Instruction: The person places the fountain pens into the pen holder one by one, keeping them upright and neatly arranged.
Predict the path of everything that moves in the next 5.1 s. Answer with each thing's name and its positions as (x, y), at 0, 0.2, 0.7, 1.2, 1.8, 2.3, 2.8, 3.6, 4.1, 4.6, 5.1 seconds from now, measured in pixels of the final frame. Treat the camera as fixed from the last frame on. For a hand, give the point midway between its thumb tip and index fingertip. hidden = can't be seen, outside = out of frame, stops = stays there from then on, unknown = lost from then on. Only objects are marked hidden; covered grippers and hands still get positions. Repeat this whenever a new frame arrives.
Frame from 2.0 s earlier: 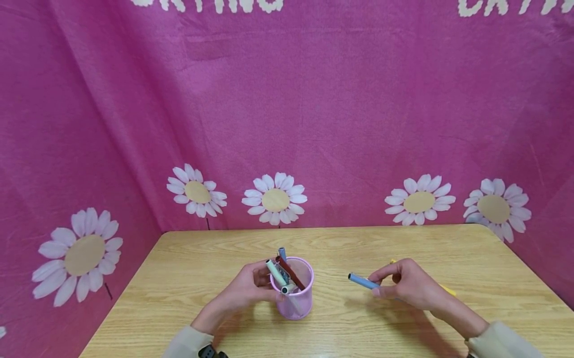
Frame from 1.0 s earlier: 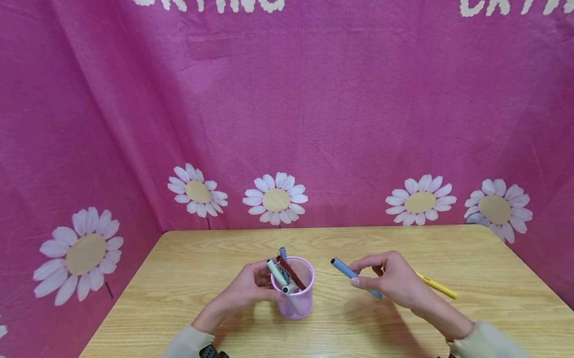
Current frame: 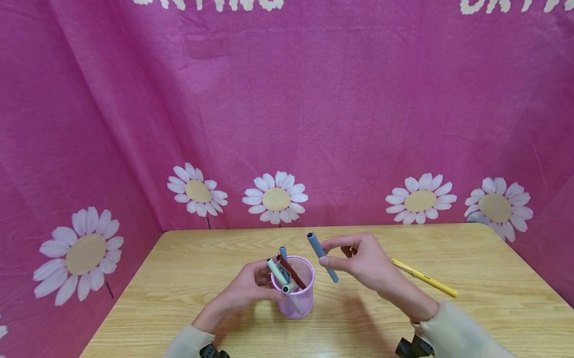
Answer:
blue fountain pen: (324, 258) (318, 253) (309, 248) (304, 252) (302, 260) (300, 266) (300, 270) (293, 287) stops
right hand: (321, 252) (316, 249) (308, 244) (304, 246) (302, 253) (302, 260) (301, 266) (317, 268) (358, 276) (389, 277) (410, 270)

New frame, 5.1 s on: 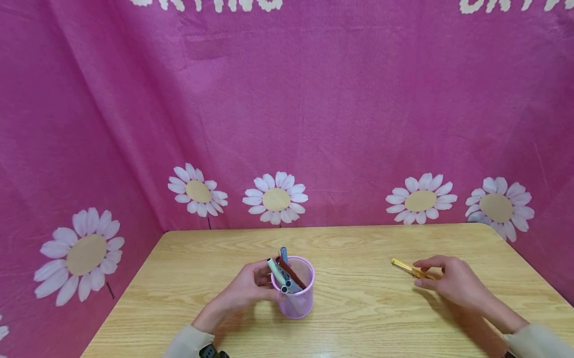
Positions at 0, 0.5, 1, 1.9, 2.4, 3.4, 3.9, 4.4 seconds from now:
yellow fountain pen: (424, 277) (424, 276) (423, 276) (416, 278) (412, 278) (399, 276) (391, 276) (382, 275)
right hand: (411, 270) (409, 272) (409, 274) (403, 275) (398, 277) (387, 273) (382, 269) (375, 268)

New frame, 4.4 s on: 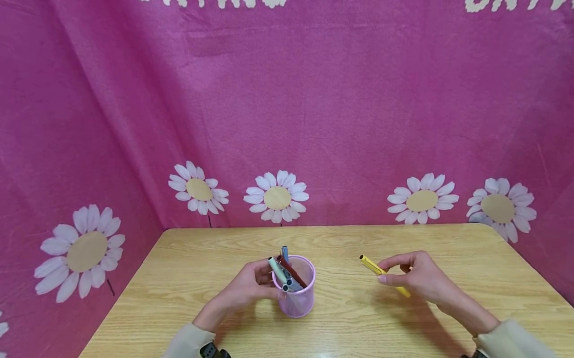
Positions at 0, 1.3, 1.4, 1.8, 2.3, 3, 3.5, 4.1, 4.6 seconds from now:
yellow fountain pen: (385, 275) (355, 265) (352, 263) (341, 257) (325, 248) (309, 249) (304, 256) (304, 262) (303, 267)
right hand: (376, 268) (349, 257) (346, 255) (338, 250) (324, 244) (307, 244) (304, 250) (304, 257) (304, 262)

